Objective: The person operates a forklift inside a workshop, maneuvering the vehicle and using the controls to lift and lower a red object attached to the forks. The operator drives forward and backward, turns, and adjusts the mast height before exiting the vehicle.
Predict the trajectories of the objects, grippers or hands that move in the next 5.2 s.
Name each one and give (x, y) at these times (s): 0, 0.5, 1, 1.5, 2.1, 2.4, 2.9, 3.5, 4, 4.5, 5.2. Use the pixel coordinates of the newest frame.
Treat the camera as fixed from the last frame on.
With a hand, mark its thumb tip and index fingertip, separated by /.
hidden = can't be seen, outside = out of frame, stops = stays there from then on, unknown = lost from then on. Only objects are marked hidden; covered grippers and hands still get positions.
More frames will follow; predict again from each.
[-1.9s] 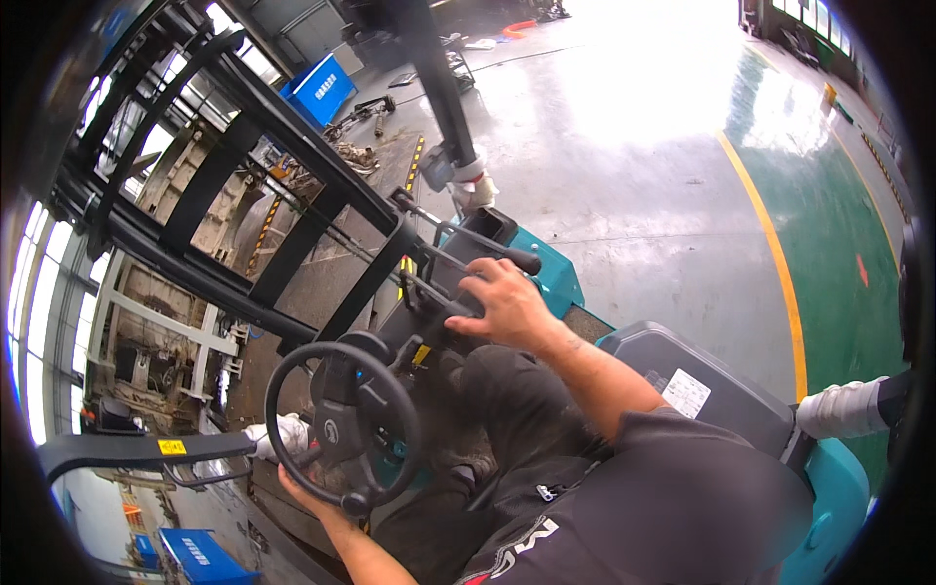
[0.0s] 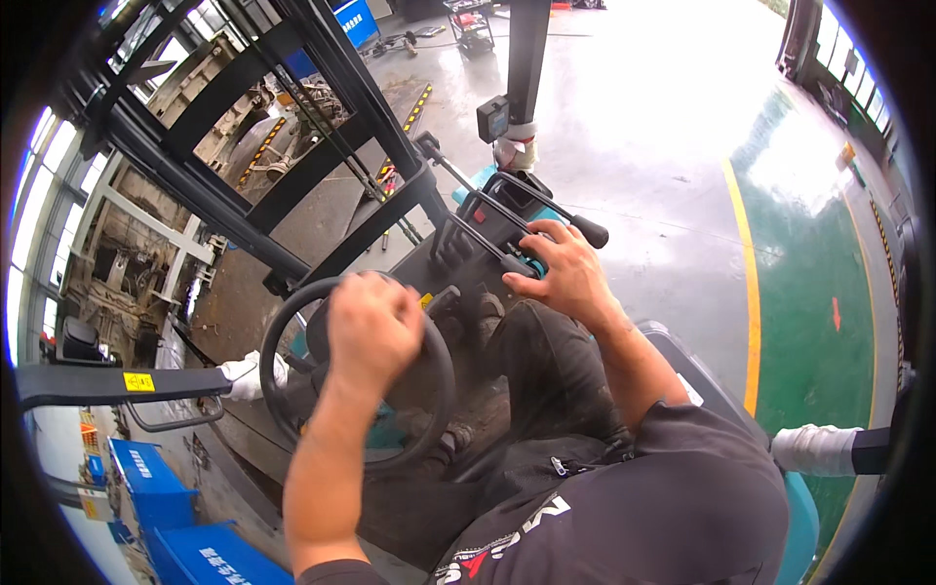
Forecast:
black steering wheel: (358, 374) (351, 385) (352, 380) (262, 363) stops
black hydraulic lift lever: (516, 266) (514, 276) (524, 256) (496, 274) (458, 287) (452, 285) (462, 243) (432, 218) (421, 219) (419, 225) (415, 226)
left hand: (413, 313)/(399, 324) (315, 447)/(312, 454) (362, 270)/(358, 284) (280, 450)/(271, 436) (254, 399)/(269, 381) (264, 319)/(285, 322) (280, 358)/(299, 363) (282, 348)/(296, 353) (281, 346)/(296, 347) stops
right hand: (509, 283)/(526, 247) (506, 287)/(523, 250) (520, 264)/(533, 232) (496, 281)/(511, 249) (452, 294)/(473, 254) (445, 288)/(472, 258) (453, 252)/(471, 200) (414, 233)/(435, 170) (406, 235)/(429, 173) (407, 243)/(424, 173) (394, 254)/(428, 169)

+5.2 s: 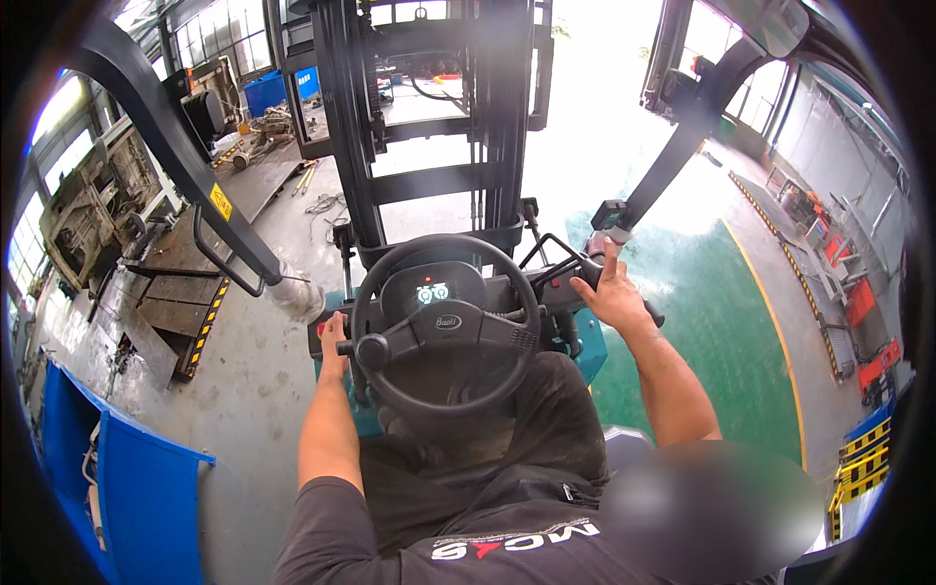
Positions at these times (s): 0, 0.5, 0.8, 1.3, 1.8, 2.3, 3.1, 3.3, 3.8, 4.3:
black hydraulic lift lever: (589, 271) (593, 272) (593, 280) (594, 271) (588, 277) (592, 274) (597, 295) (590, 266) (594, 282) (599, 305)
right hand: (570, 282)/(609, 240) (580, 286)/(606, 240) (576, 297)/(601, 251) (577, 289)/(601, 243) (574, 281)/(571, 240) (579, 277)/(587, 261) (575, 308)/(600, 284) (568, 280)/(592, 259) (571, 303)/(595, 281) (575, 325)/(601, 309)

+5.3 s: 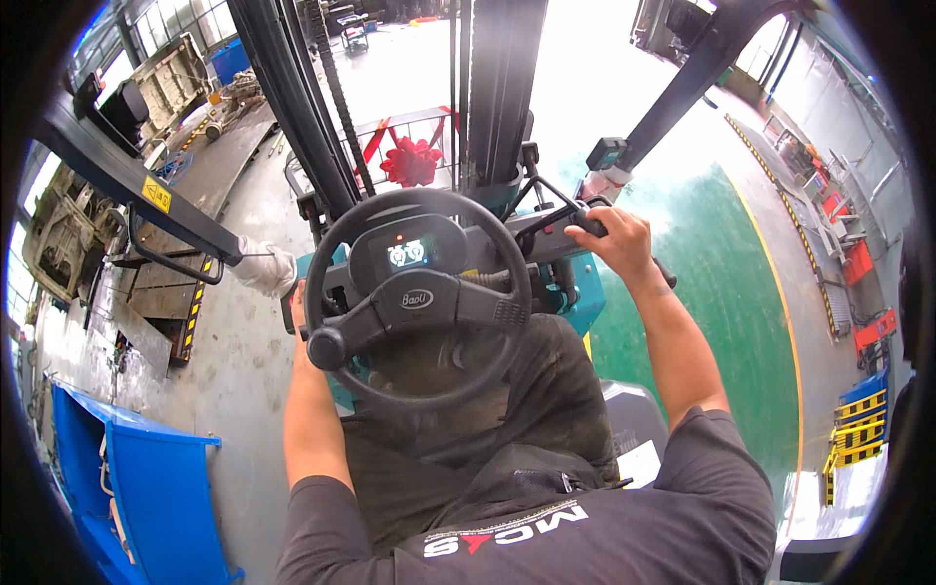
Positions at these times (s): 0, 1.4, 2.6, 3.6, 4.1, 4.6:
black steering wheel: (417, 300) (397, 322) hidden hidden hidden hidden
black hydraulic lift lever: (589, 224) (494, 407) hidden hidden hidden hidden
gray work glove with yellow cuff: hidden (396, 568) (396, 568) (396, 568) (390, 543) (208, 332)
gray work glove with yellow cuff: hidden (396, 576) (396, 576) (396, 576) (381, 546) (207, 345)
left hand: (300, 283)/(318, 286) (355, 531)/(357, 536) (391, 541)/(385, 546) (201, 441)/(204, 444) unknown
right hand: (566, 232)/(592, 220) (379, 364)/(363, 356) (265, 195)/(265, 175) (271, 457)/(277, 452) (388, 550)/(403, 555) (217, 353)/(218, 340)

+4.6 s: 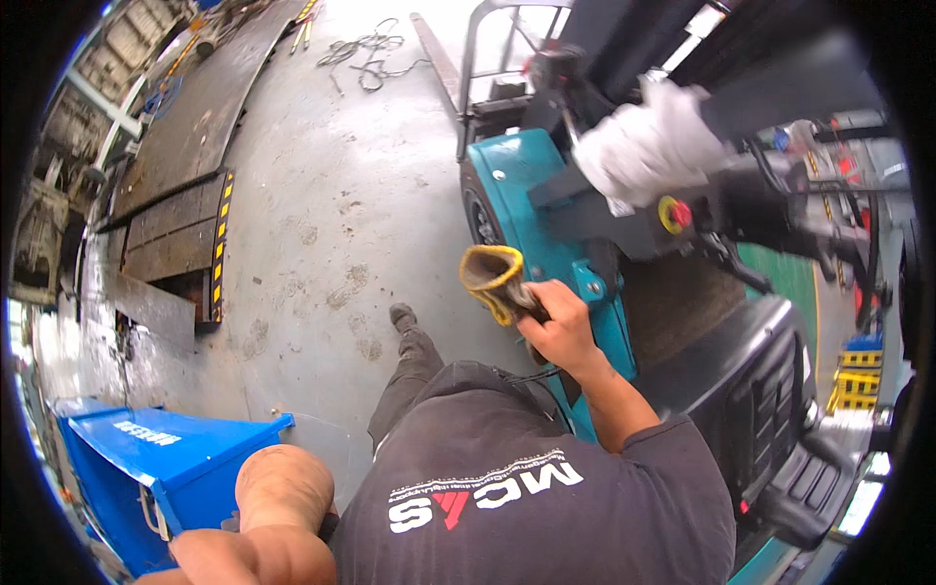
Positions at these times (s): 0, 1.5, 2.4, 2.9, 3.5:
gray work glove with yellow cuff: (497, 278) (317, 4) outside outside outside
gray work glove with yellow cuff: (505, 304) (322, 2) outside outside outside
right hand: (522, 314)/(524, 290) (322, 10)/(326, 9) outside outside outside

